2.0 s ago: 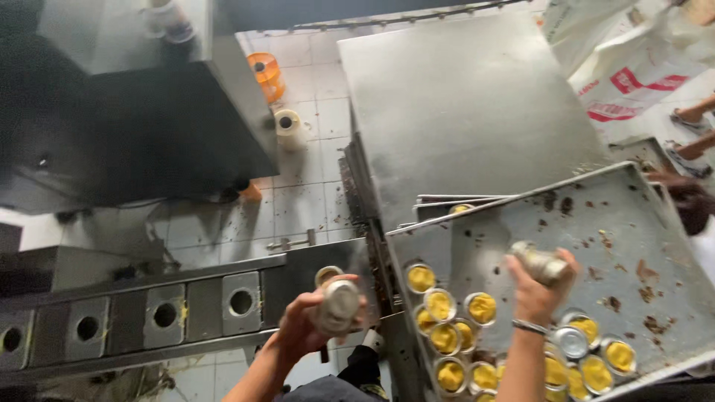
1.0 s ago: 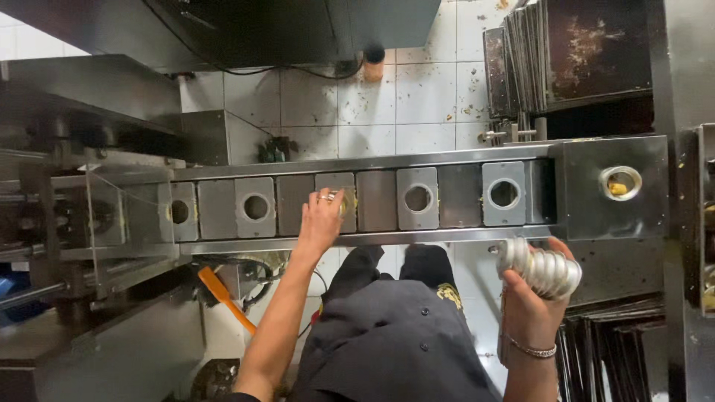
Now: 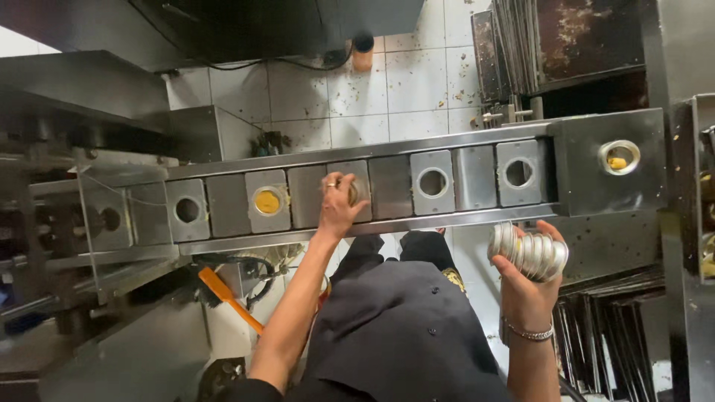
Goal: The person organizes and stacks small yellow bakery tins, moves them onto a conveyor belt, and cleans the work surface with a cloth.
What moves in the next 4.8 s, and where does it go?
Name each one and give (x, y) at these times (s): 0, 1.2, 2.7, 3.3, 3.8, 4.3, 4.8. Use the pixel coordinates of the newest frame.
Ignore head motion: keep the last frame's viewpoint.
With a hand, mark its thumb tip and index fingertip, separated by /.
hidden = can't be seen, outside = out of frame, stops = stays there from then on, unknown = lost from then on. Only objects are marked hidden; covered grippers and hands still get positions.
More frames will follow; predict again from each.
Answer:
stack of small metal tins: (351, 192) (351, 186) (328, 196) (371, 184) (371, 183) hidden hidden
tall stack of small metal tins: (528, 251) (513, 271) (512, 264) (528, 273) (528, 269) (542, 276) (503, 255)
small tin with yellow dough: hidden hidden hidden hidden hidden (419, 206) (239, 303)
left hand: (371, 205)/(354, 182) (370, 204)/(353, 181) (351, 204)/(336, 183) (389, 201)/(391, 181) (390, 198)/(379, 171) (398, 206)/(405, 182) (412, 235)/(412, 199)
right hand: (490, 262)/(539, 229) (481, 283)/(526, 250) (477, 275)/(525, 244) (495, 282)/(543, 251) (496, 278)/(540, 244) (510, 284)/(555, 256) (465, 263)/(514, 232)

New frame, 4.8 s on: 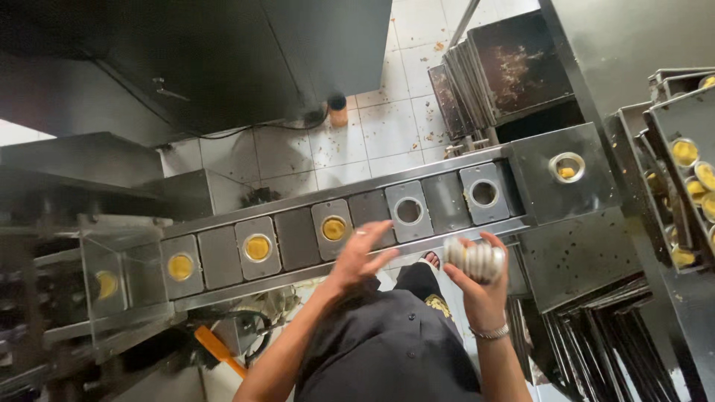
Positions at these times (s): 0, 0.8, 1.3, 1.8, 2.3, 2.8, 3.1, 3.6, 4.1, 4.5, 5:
tall stack of small metal tins: (475, 260) (423, 215) (400, 217) (379, 228) (409, 210) (382, 223) (390, 223) (410, 212) (438, 216) (431, 207) (400, 216)
small tin with yellow dough: hidden (319, 230) (305, 242) (157, 298) (157, 298) (157, 298) (157, 298) (157, 298) (157, 298) (157, 298) hidden
small tin with yellow dough: hidden hidden hidden (369, 233) (355, 233) (194, 271) stops
small tin with yellow dough: hidden hidden hidden hidden hidden hidden (387, 239) (338, 247) (283, 253) stops
small tin with yellow dough: hidden hidden hidden hidden hidden hidden hidden hidden (367, 243) (357, 235) (350, 244)
left hand: (395, 258)/(390, 224) (356, 231)/(344, 209) (346, 244)/(336, 219) (356, 251)/(366, 224) (345, 251)/(351, 231) (361, 245)/(373, 216) (368, 252)/(365, 229) (356, 248)/(347, 226) (387, 234)/(382, 210) (363, 238)/(354, 215) (384, 219)/(387, 209)
right hand: (442, 273)/(481, 238) (402, 224)/(433, 201) (381, 228)/(403, 197) (364, 240)/(377, 208) (388, 218)/(411, 191) (371, 234)/(379, 205) (377, 234)/(388, 205) (395, 215)/(417, 197) (425, 210)/(437, 205) (406, 213)/(440, 196) (381, 226)/(406, 206)

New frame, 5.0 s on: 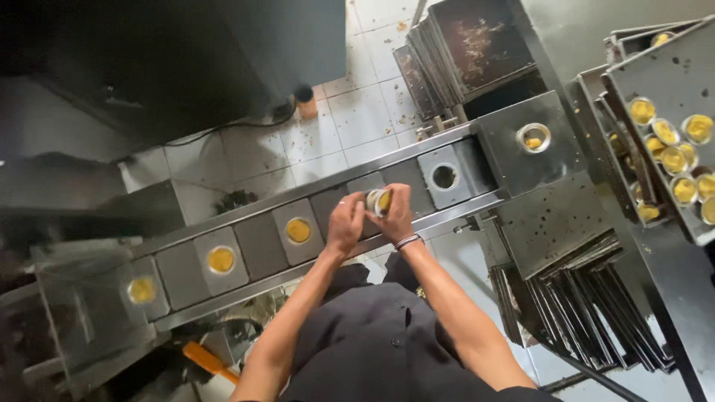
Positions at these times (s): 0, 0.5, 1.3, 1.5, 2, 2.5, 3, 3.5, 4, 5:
tall stack of small metal tins: (380, 202) (395, 212) (396, 214) (387, 217) (399, 215) (418, 221) (408, 218) (364, 225) (369, 219) (300, 214)
small tin with yellow dough: hidden (362, 211) (294, 234) (294, 234) (294, 234) (294, 234) (294, 234) (294, 234) (294, 234) hidden
small tin with yellow dough: hidden hidden hidden hidden (336, 218) (292, 238) (248, 254) (149, 308) stops
small tin with yellow dough: hidden hidden hidden hidden hidden hidden hidden hidden (276, 246) (197, 264)
left hand: (363, 207)/(366, 196) (363, 223)/(365, 196) (384, 249)/(380, 213) (379, 253)/(374, 222) (333, 226)/(333, 218) (316, 247)/(301, 238) (273, 258)/(256, 241) (367, 260)/(349, 221) (292, 261)/(283, 247) (275, 253)/(255, 235)
right hand: (361, 214)/(384, 191) (370, 228)/(395, 202) (376, 215)/(386, 216) (373, 221)/(377, 220) (388, 207)/(387, 217) (409, 208)/(406, 219) (398, 210)/(398, 219) (355, 220)/(359, 223) (355, 213)/(366, 221) (288, 221)/(295, 211)

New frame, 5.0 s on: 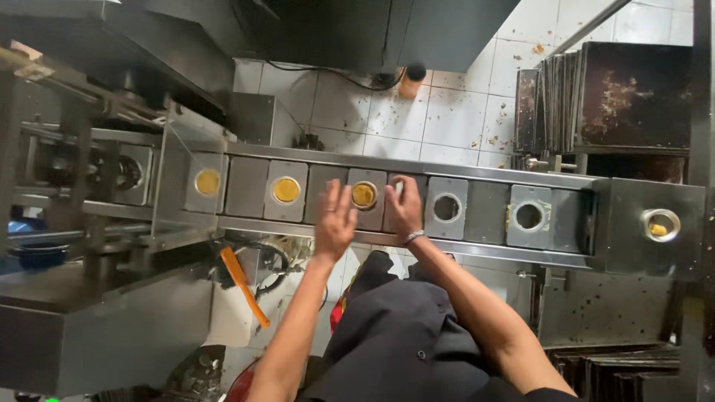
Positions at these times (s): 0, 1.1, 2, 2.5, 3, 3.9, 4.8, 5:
left hand: (355, 214)/(347, 189) (438, 203)/(433, 202) unknown
right hand: (385, 191)/(392, 184) (465, 243)/(480, 218) outside outside outside outside outside outside

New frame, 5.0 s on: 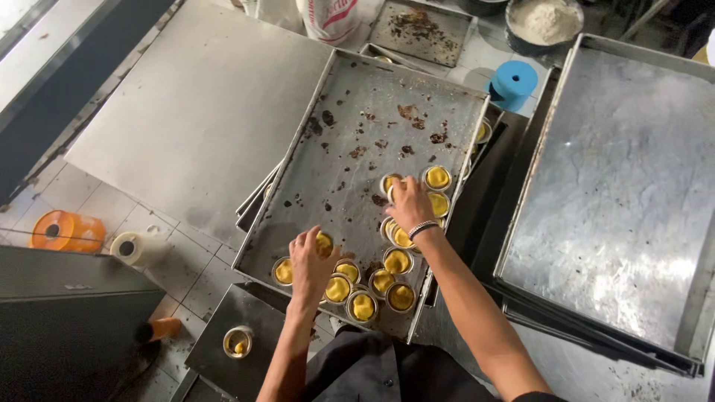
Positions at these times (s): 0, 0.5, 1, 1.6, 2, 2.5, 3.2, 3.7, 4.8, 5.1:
stack of yellow-filled tins: (321, 243) (330, 270) (316, 263) (320, 268) (315, 268) (319, 266) (333, 269) (389, 238) (348, 271) (346, 273)
stack of yellow-filled tins: (398, 192) (431, 178) (390, 186) (433, 198) (431, 200) (395, 233) (425, 215) (421, 205) (414, 240) (404, 241)
left hand: (338, 257)/(320, 234) (349, 291)/(341, 259) (338, 296)/(333, 266) (340, 302)/(340, 277) (327, 288)/(324, 263) (317, 284)/(332, 265) (337, 294)/(341, 259) (383, 252)/(400, 236) (336, 302)/(354, 276) (335, 305)/(351, 277)
right hand: (389, 215)/(395, 186) (423, 192)/(427, 174) (393, 207)/(385, 184) (435, 220)/(430, 197) (420, 215)/(429, 195) (401, 263)/(389, 229) (423, 236)/(420, 215) (411, 222)/(422, 199) (419, 258)/(407, 241) (406, 245)/(399, 239)

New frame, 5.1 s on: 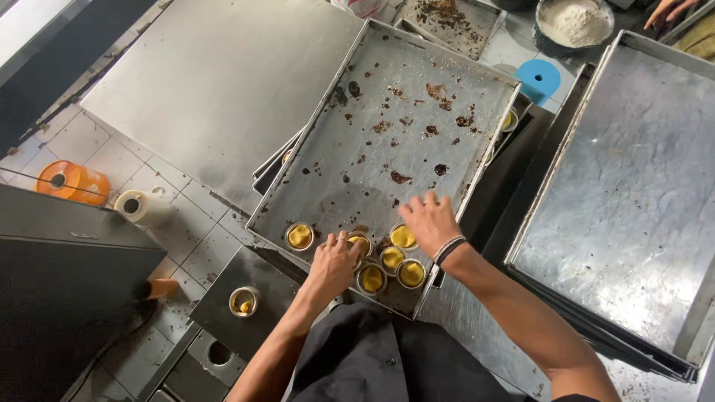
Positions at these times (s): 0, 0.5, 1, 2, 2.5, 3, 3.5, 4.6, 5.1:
stack of yellow-filled tins: (355, 246) (358, 242) (369, 276) (359, 264) (331, 338) outside outside outside outside
stack of yellow-filled tins: (418, 220) (406, 233) (408, 263) (393, 251) (418, 233) (295, 339) outside outside outside
left hand: (342, 275)/(360, 250) (357, 256)/(366, 250) (359, 289)/(378, 272) (374, 268)/(362, 255) (320, 339)/(340, 310) outside outside outside outside
right hand: (419, 224)/(412, 217) (407, 248)/(399, 226) (407, 274)/(408, 267) (387, 274)/(395, 241) (424, 218)/(403, 216) (297, 327)/(282, 317) outside outside outside

